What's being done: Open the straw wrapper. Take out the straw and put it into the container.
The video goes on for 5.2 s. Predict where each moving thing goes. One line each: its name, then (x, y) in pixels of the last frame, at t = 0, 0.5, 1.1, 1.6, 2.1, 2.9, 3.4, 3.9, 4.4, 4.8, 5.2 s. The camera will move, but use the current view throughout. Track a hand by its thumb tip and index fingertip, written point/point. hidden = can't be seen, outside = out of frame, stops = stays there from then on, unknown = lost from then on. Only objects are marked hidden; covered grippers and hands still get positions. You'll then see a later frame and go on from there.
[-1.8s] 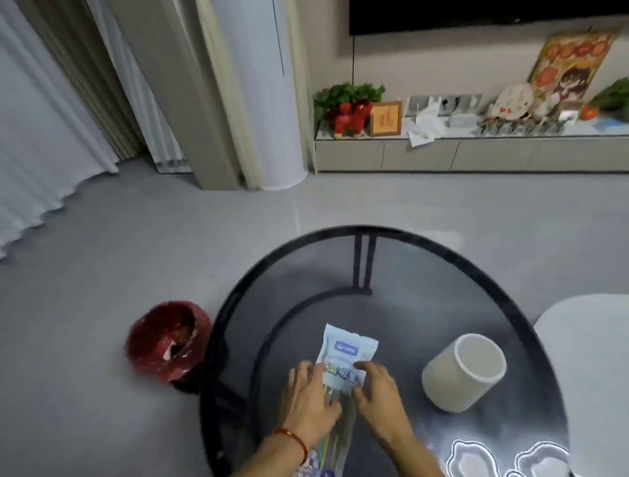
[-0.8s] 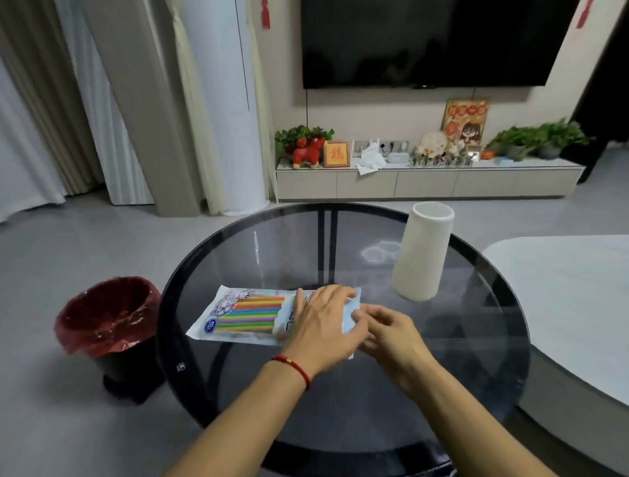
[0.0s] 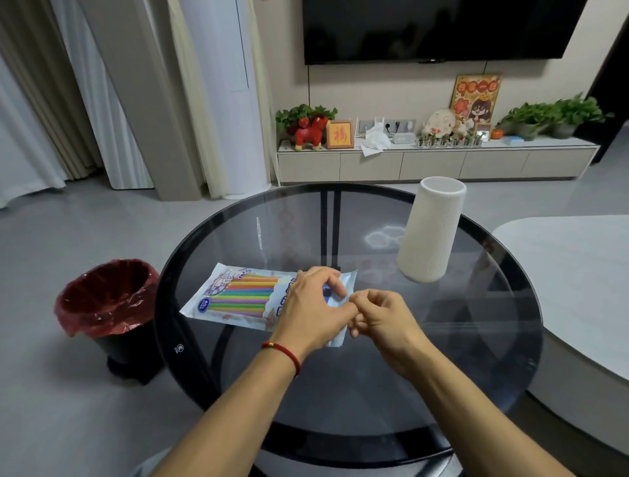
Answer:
light blue plastic straw packet: (268, 300) (260, 310) (264, 306) (275, 311) (275, 318) (256, 312) (246, 318) (235, 323) (231, 326) stops
bunch of purple, yellow and orange straws: hidden hidden hidden hidden hidden (353, 311) (355, 301) (378, 296) (411, 291) (445, 280) (442, 244)
left hand: (352, 304)/(343, 296) (347, 310)/(336, 315) (348, 315)/(338, 317) (358, 332)/(343, 310) (325, 346)/(336, 293) (299, 338)/(321, 277) (288, 352)/(319, 288) (340, 316)/(335, 305) (345, 317)/(332, 312) (348, 326)/(343, 316) (350, 337)/(351, 311)
right hand: (351, 300)/(344, 317) (347, 305)/(343, 318) (343, 312)/(345, 328) (355, 323)/(367, 345) (368, 298)/(371, 296) (353, 307)/(346, 303) (372, 300)/(376, 296) (423, 279)/(433, 277) (417, 273)/(419, 281) (408, 270)/(400, 288) (417, 253)/(424, 266)

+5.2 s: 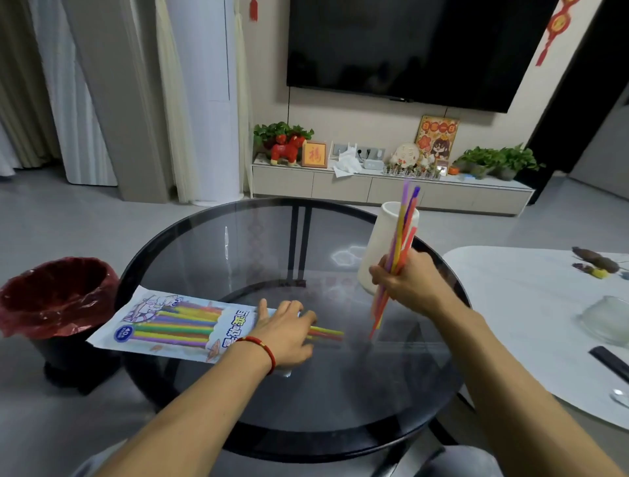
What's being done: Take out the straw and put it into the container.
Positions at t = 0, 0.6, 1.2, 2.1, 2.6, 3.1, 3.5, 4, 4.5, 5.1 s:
light blue plastic straw packet: (193, 329) (191, 329) (192, 328) (194, 328) (205, 326) (202, 324) (190, 325) (189, 333) (187, 332) (183, 330)
bunch of purple, yellow and orange straws: (395, 261) (402, 281) (497, 177) (412, 206) stops
bunch of yellow and orange straws: (326, 333) (326, 333) (326, 333) (326, 333) (306, 324) (309, 315) (328, 306) (380, 299) (372, 266) (403, 270)
left hand: (310, 342)/(313, 319) (323, 329)/(328, 309) (321, 297)/(327, 278) (306, 362)/(302, 293) (287, 371)/(294, 307) (288, 364)/(295, 293) (300, 323)/(294, 316) (311, 336)/(303, 326) (308, 343)/(306, 327) (321, 319)/(327, 297)
right hand: (374, 268)/(380, 279) (371, 294)/(374, 302) (436, 187)/(429, 192) (443, 176)/(448, 168) (315, 317)/(315, 317) (324, 313)/(321, 309) (373, 295)/(369, 297) (356, 291)/(346, 309) (361, 272)/(372, 295) (379, 272)/(372, 289)

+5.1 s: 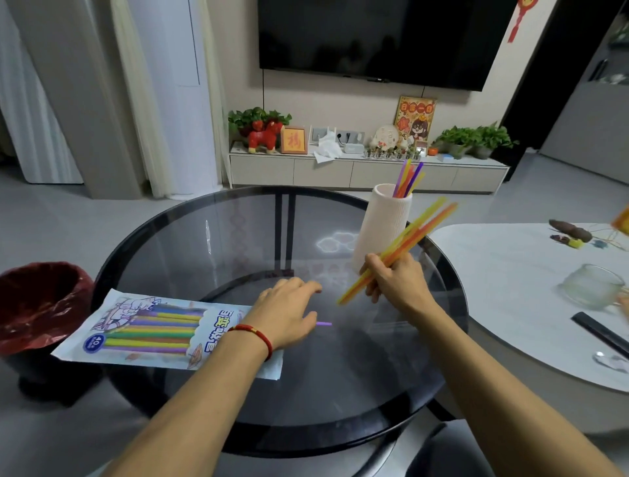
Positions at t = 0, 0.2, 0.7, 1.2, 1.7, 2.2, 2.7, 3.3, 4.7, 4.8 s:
light blue plastic straw packet: (172, 332) (172, 332) (172, 332) (172, 332) (171, 334) (197, 321) (222, 280) (197, 311) (190, 325) (189, 324)
bunch of yellow and orange straws: (397, 252) (448, 219) (473, 148) (405, 183) stops
bunch of blue, yellow and purple straws: hidden hidden hidden hidden hidden hidden hidden (305, 324) (317, 292) (319, 290)
left hand: (315, 308)/(320, 285) (321, 293)/(329, 265) (319, 294)/(330, 264) (309, 296)/(328, 266) (303, 345)/(286, 282) (278, 348)/(290, 282) (269, 329)/(309, 269) (263, 338)/(299, 286) (311, 315)/(296, 275) (313, 316)/(306, 281)
right hand: (371, 257)/(365, 274) (416, 216)/(403, 225) (433, 157)/(425, 172) (392, 163)/(424, 138) (393, 155)/(404, 125) (325, 289)/(320, 311) (304, 310)/(286, 319) (305, 311)/(296, 316) (357, 277)/(357, 277) (361, 275)/(364, 275)

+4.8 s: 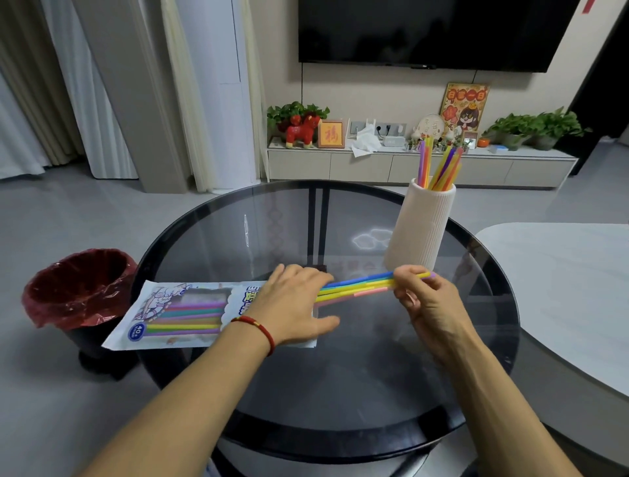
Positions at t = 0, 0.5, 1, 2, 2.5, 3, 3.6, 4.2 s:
light blue plastic straw packet: (213, 315) (214, 317) (194, 324) (188, 320) stops
bunch of blue, yellow and purple straws: (346, 288) (380, 293) (416, 232) (390, 256) (425, 261) (428, 256) (512, 110) (441, 168)
left hand: (339, 314)/(333, 277) (329, 313)/(321, 306) (325, 327)/(327, 311) (366, 325)/(374, 309) (343, 302)/(356, 277) (345, 296)/(356, 279) (341, 287)/(352, 272) (332, 284)/(344, 270)
right hand: (393, 274)/(396, 275) (354, 277)/(349, 296) (390, 234)/(394, 246) (368, 270)/(370, 279) (395, 275)/(391, 286) (400, 269)/(398, 283) (468, 145)/(459, 163) (424, 145)/(458, 133)

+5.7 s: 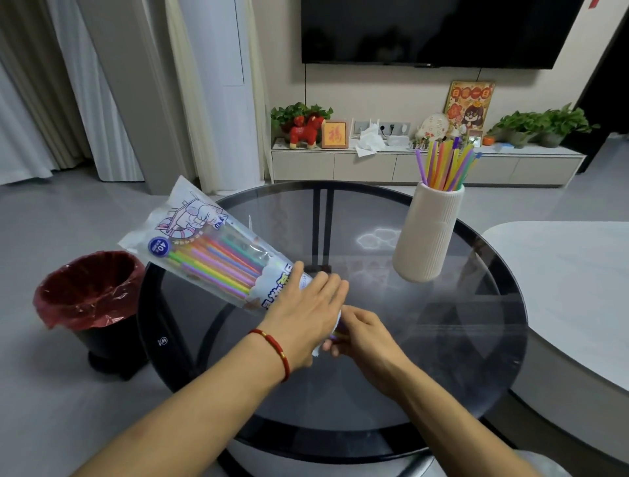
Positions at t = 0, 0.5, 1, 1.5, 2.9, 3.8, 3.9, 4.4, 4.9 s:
light blue plastic straw packet: (234, 268) (225, 312) (215, 317) (219, 317) (204, 319) stops
bunch of red, teal and purple straws: hidden (331, 312) (338, 308) (358, 299) (426, 238) (515, 112) (495, 109) (457, 173) hidden
left hand: (316, 342)/(343, 275) (314, 359)/(328, 275) (326, 320)/(325, 298) (330, 310)/(324, 308) (340, 317)/(336, 309) (346, 288)/(354, 269) (346, 288)/(355, 269) (347, 288)/(355, 268) (347, 309)/(342, 270)
right hand: (337, 311)/(317, 327) (341, 303)/(340, 302) (363, 294)/(361, 298) (368, 281)/(355, 287) (399, 255)/(401, 268) (488, 129)/(476, 145) (474, 132)/(469, 146) (437, 121)/(487, 95) (449, 122)/(444, 122)

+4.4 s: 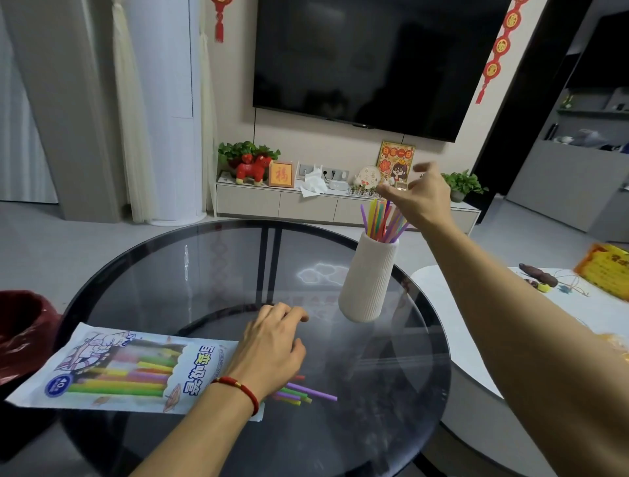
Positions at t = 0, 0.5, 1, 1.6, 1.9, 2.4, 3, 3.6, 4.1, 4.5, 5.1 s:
light blue plastic straw packet: (140, 374) (140, 374) (154, 373) (151, 369) (152, 371) (154, 367) (145, 374) (142, 373) stops
bunch of green, purple and yellow straws: (297, 393) (297, 393) (282, 386) (277, 373) (282, 369) (314, 340) (387, 290) (352, 299) (457, 254) (446, 191) (405, 206)
left hand: (301, 333)/(309, 313) (301, 354)/(296, 314) (253, 422)/(271, 328) (245, 417)/(278, 346) (288, 396)/(277, 363) (280, 350)/(276, 357) (289, 374)/(278, 366) (287, 375)/(285, 361) (294, 332)/(305, 313) (295, 334)/(309, 312) (297, 331)/(311, 310)
right hand: (378, 185)/(414, 169) (388, 189)/(384, 187) (277, 405)/(291, 369) (298, 373)/(295, 371) (321, 364)/(314, 359) (400, 315)/(339, 322) (365, 276)/(365, 289) (332, 302)/(338, 312) (421, 243)/(413, 251) (419, 198)/(410, 217) (385, 182)/(415, 178)

